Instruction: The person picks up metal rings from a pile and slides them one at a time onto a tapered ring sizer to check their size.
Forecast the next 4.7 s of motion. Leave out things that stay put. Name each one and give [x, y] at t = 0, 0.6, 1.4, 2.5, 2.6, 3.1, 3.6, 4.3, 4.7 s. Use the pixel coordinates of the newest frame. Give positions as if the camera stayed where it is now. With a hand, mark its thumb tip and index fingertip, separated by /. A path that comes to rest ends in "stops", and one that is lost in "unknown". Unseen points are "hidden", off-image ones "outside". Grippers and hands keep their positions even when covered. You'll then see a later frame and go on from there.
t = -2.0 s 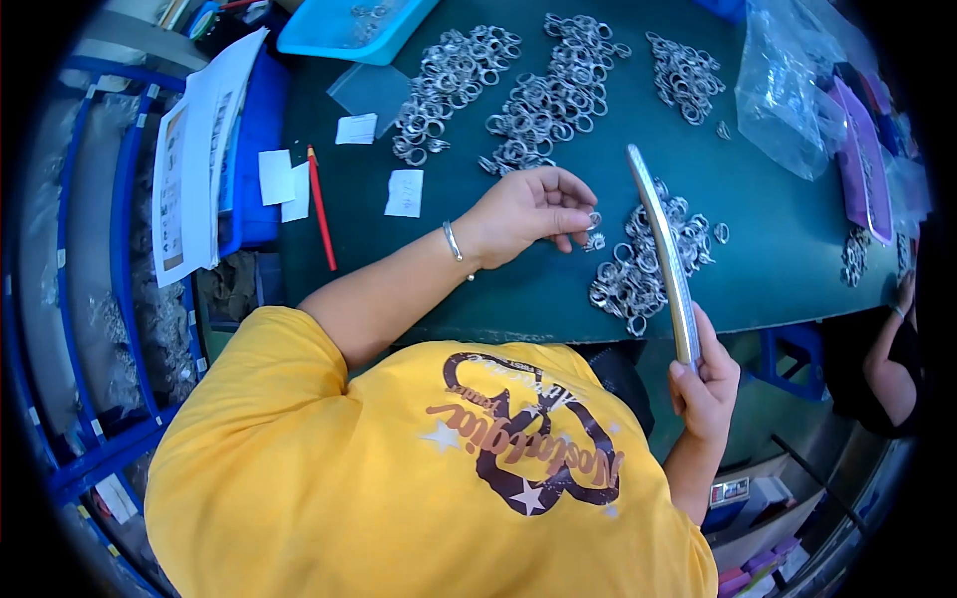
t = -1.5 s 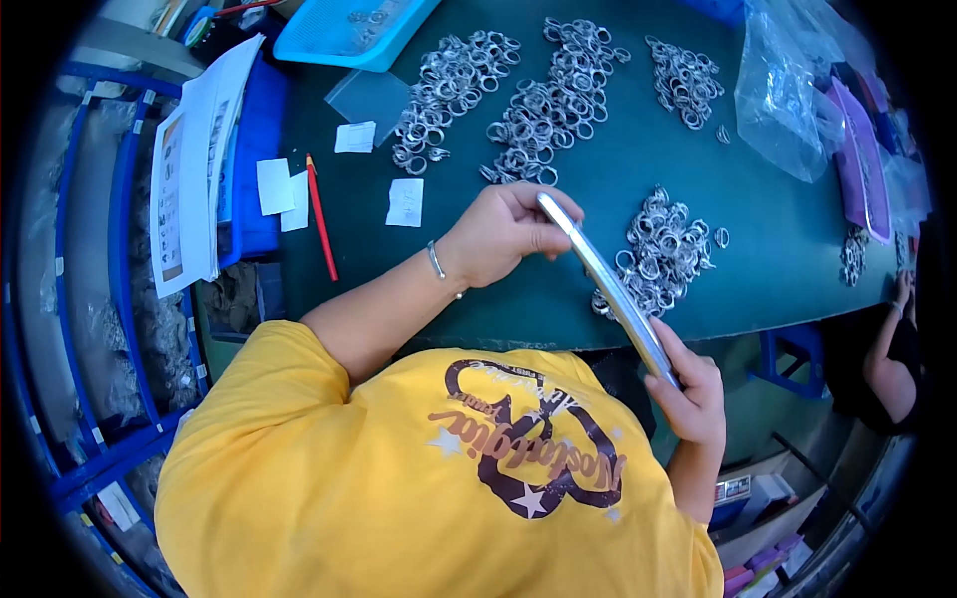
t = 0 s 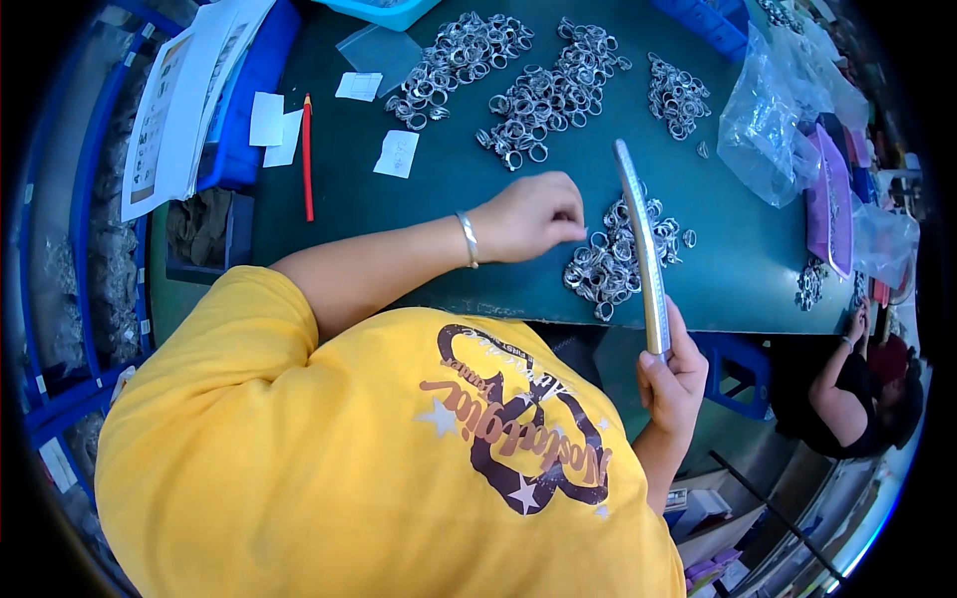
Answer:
tapered metal ring sizer: [648, 251] [565, 256] [648, 245] [600, 258] [588, 261] [565, 259] [634, 244] [650, 250] [587, 272]
silver ring: hidden [554, 232] [540, 141] hidden hidden hidden hidden hidden hidden
silver ring: hidden hidden hidden [547, 154] [550, 175] [553, 222] [396, 92] hidden hidden
silver ring: hidden hidden hidden hidden hidden hidden hidden [561, 247] [543, 176]
left hand: [581, 232]/[576, 225] [545, 260]/[562, 228] [537, 154]/[544, 131] [534, 144]/[556, 146] [543, 177]/[558, 165] [540, 226]/[555, 204] [387, 97]/[389, 90] [552, 238]/[551, 237] [529, 177]/[543, 170]
right hand: [646, 357]/[663, 300] [612, 355]/[613, 293] [648, 347]/[660, 292] [620, 362]/[630, 305] [615, 361]/[625, 303] [602, 362]/[604, 300] [639, 348]/[652, 291] [645, 352]/[662, 299] [623, 373]/[629, 316]

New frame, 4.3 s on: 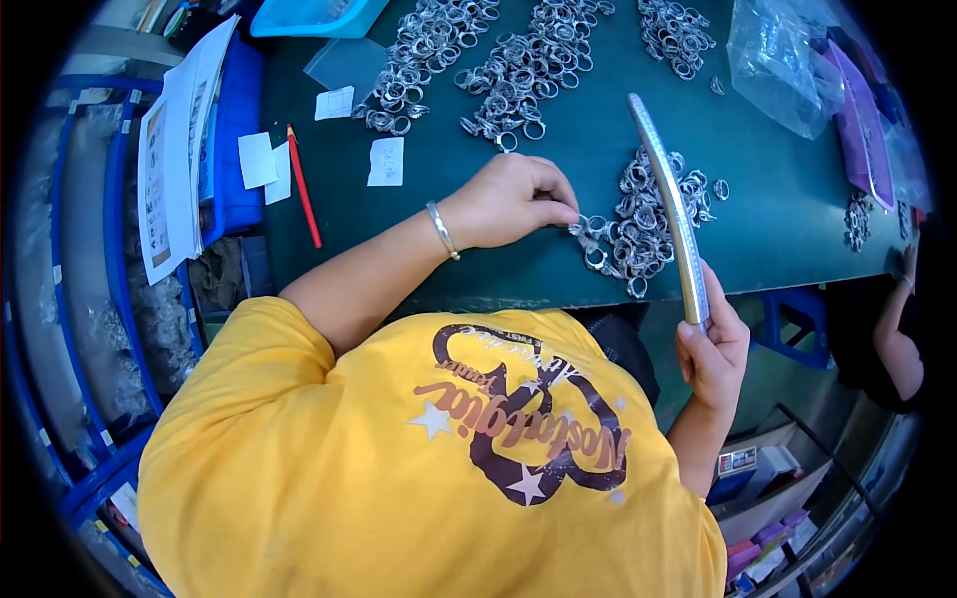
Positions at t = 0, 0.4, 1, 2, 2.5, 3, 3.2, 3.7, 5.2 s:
tapered metal ring sizer: [676, 211] [611, 247] [575, 245] [669, 212] [654, 212] [650, 215] [642, 224] [598, 234] [570, 232]
silver ring: [577, 224] [538, 153] [562, 229] hidden hidden hidden hidden hidden hidden
silver ring: hidden hidden hidden [595, 221] [572, 162] [569, 161] [550, 145] [575, 205] [541, 209]
left hand: [566, 217]/[565, 214] [523, 157]/[538, 146] [554, 249]/[569, 218] [593, 231]/[590, 220] [554, 172]/[572, 156] [557, 169]/[572, 162] [536, 147]/[552, 134] [561, 219]/[570, 161] [535, 217]/[546, 195]
right hand: [685, 327]/[698, 265] [663, 353]/[663, 290] [638, 339]/[630, 275] [682, 325]/[694, 263] [675, 325]/[683, 262] [673, 329]/[681, 265] [670, 338]/[678, 272] [654, 337]/[651, 271] [644, 344]/[617, 271]

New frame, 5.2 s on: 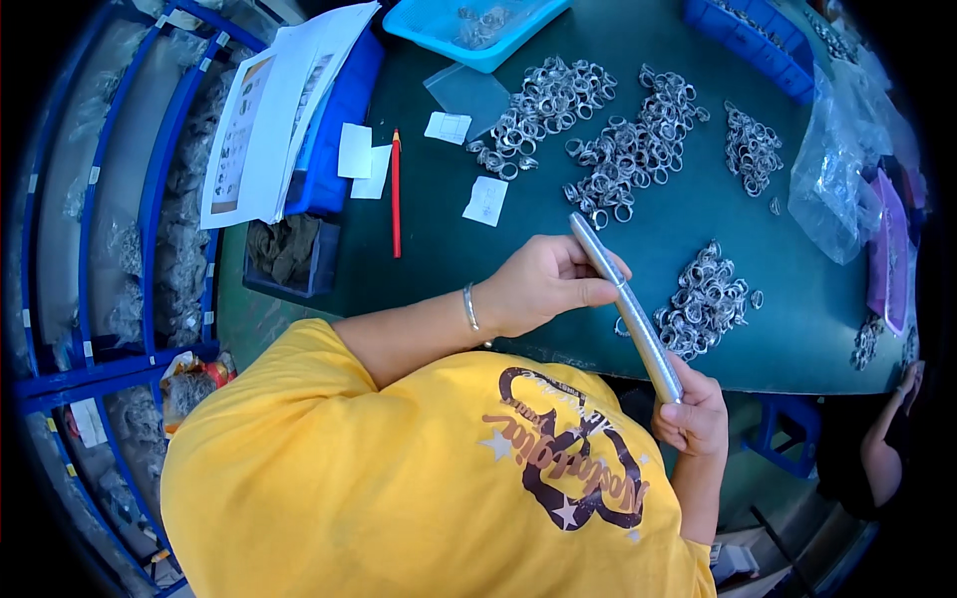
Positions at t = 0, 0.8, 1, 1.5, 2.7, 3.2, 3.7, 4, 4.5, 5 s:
tapered metal ring sizer: [630, 308] [695, 283] [724, 287] [706, 295] [646, 313] [729, 320] [714, 308] [661, 320] [638, 305] [674, 299]
silver ring: [619, 284] [495, 135] hidden hidden hidden hidden hidden hidden hidden hidden
silver ring: [622, 327] [622, 327] [622, 327] [629, 246] [611, 225] hidden hidden hidden hidden hidden
silver ring: [644, 335] [644, 335] [644, 335] [644, 335] [644, 335] [644, 335] [647, 262] [630, 222] [631, 281] [579, 162]
left hand: [614, 290]/[625, 273] [505, 151]/[507, 127] [547, 169]/[550, 154] [625, 246]/[629, 250] [615, 257]/[630, 223] [623, 181]/[624, 165] [639, 269]/[643, 265] [611, 228]/[624, 201] [612, 299]/[639, 249] [580, 172]/[586, 149]
right hand: [668, 416]/[659, 351] [688, 390]/[700, 333] [706, 392]/[721, 340] [692, 400]/[710, 347] [669, 416]/[680, 358] [708, 417]/[731, 368] [699, 410]/[719, 358] [677, 421]/[689, 366] [664, 399]/[675, 341] [681, 401]/[696, 348]

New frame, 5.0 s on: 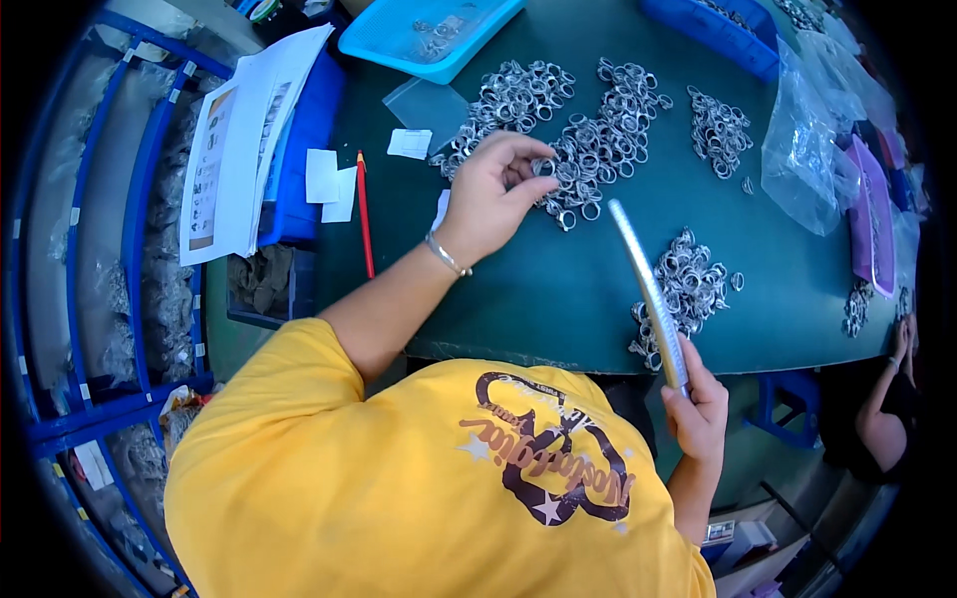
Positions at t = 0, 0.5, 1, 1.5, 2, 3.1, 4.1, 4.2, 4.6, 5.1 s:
tapered metal ring sizer: [653, 293] [723, 292] [684, 297] [616, 311] [651, 308] [670, 297] [688, 297] [709, 295] [750, 295] [680, 254]
silver ring: hidden hidden [615, 242] [609, 293] [604, 212] hidden hidden hidden hidden hidden
silver ring: hidden hidden hidden hidden hidden [604, 208] [572, 135] [573, 139] hidden hidden
left hand: [547, 177]/[551, 153] [637, 287]/[648, 275] [605, 243]/[615, 237] [600, 307]/[616, 286] [607, 226]/[610, 203] [589, 193]/[612, 187] [581, 152]/[577, 129] [576, 155]/[574, 130] [656, 266]/[673, 249] [690, 290]/[696, 275]
right hand: [670, 393]/[680, 339] [701, 388]/[725, 338] [681, 397]/[697, 346] [653, 400]/[656, 344] [670, 410]/[677, 351] [676, 401]/[691, 346] [684, 399]/[699, 346] [693, 392]/[711, 341] [706, 380]/[719, 348] [651, 338]/[679, 323]

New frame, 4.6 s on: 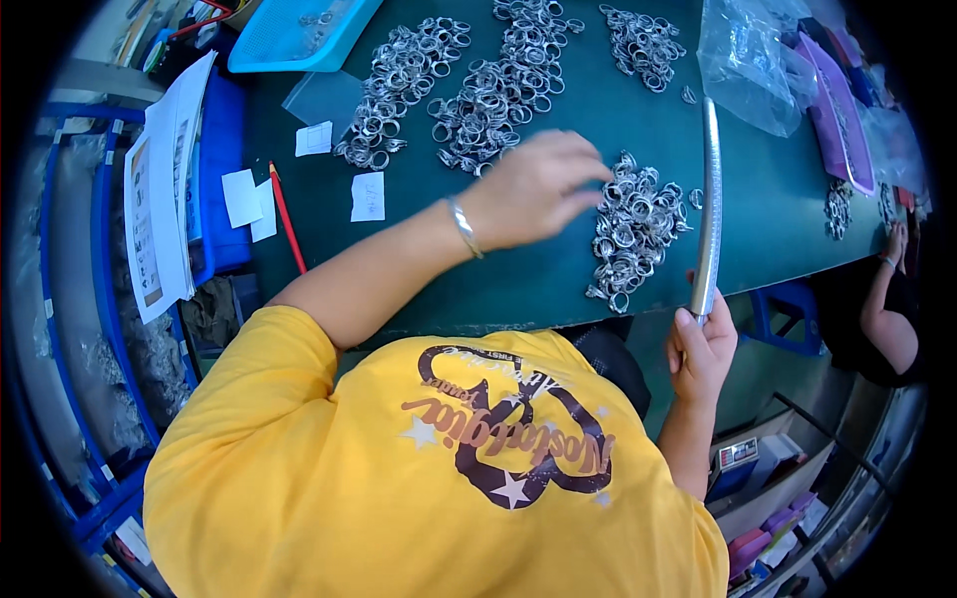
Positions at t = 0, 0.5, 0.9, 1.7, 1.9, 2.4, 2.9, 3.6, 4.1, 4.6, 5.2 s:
tapered metal ring sizer: [712, 209] [622, 179] [547, 169] [656, 107] [596, 103] [556, 103] [541, 196] [522, 233] [527, 247] [639, 202] [601, 207]
pile of silver rings: [636, 229] [641, 236] [577, 247] [557, 238] [541, 247] stops
silver ring: hidden hidden hidden hidden hidden hidden [493, 202] [445, 183] [507, 243] [475, 119] hidden
left hand: [594, 199]/[608, 176] [643, 216]/[647, 199] [559, 239]/[571, 215] [515, 295]/[532, 255] [492, 290]/[502, 263] [523, 216]/[525, 192] [494, 215]/[501, 190] [460, 214]/[458, 154] [501, 263]/[514, 227] [479, 131]/[480, 113] [470, 158]/[482, 144]
right hand: [681, 310]/[690, 272] [610, 277]/[636, 255] [567, 259]/[589, 230] [643, 194]/[654, 172] [596, 199]/[607, 175] [591, 201]/[590, 167] [573, 315]/[564, 280] [591, 326]/[582, 264] [593, 337]/[583, 278] [658, 303]/[662, 255] [635, 310]/[634, 257]

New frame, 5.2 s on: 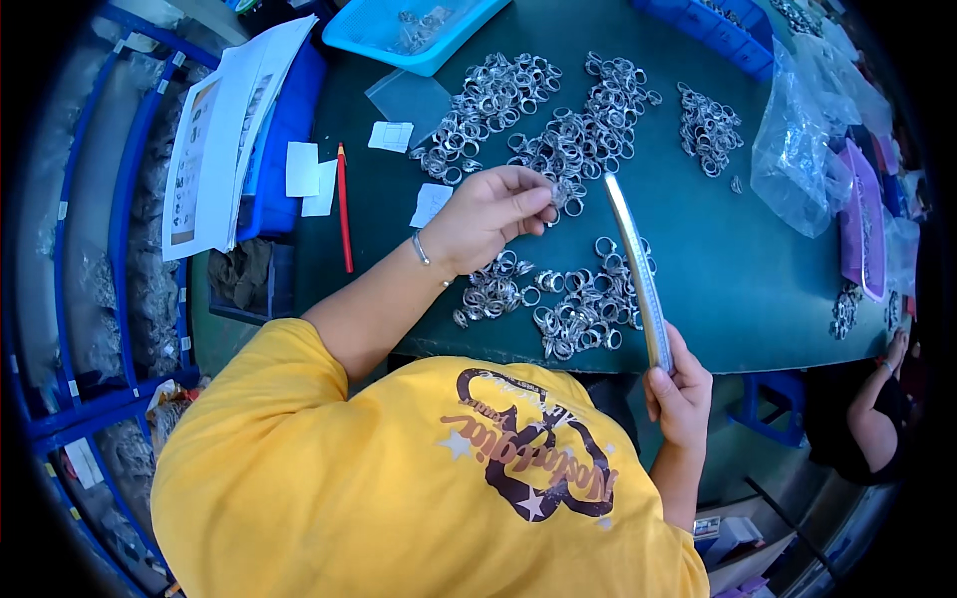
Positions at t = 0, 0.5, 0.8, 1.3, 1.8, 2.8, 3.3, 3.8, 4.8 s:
tapered metal ring sizer: [641, 272] [580, 281] [581, 284] [628, 270] [634, 265] [561, 298] [620, 313] [648, 293] [575, 286]
silver ring: [556, 196] [565, 258] [567, 264] [441, 138] hidden hidden hidden hidden hidden
silver ring: hidden hidden hidden hidden hidden [549, 284] [535, 196] hidden hidden
silver ring: hidden hidden hidden hidden hidden hidden [546, 249] [554, 258] [570, 276]
left hand: [541, 199]/[555, 189] [558, 277]/[574, 244] [561, 281]/[576, 253] [445, 146]/[446, 126] [509, 255]/[510, 248] [543, 305]/[557, 274] [527, 202]/[543, 189] [557, 252]/[558, 239] [556, 291]/[573, 256]
right hand: [651, 370]/[659, 323] [617, 376]/[622, 324] [614, 377]/[620, 325] [645, 365]/[653, 318] [645, 362]/[656, 316] [602, 381]/[604, 328] [654, 399]/[650, 350] [660, 381]/[667, 338] [612, 375]/[618, 320]

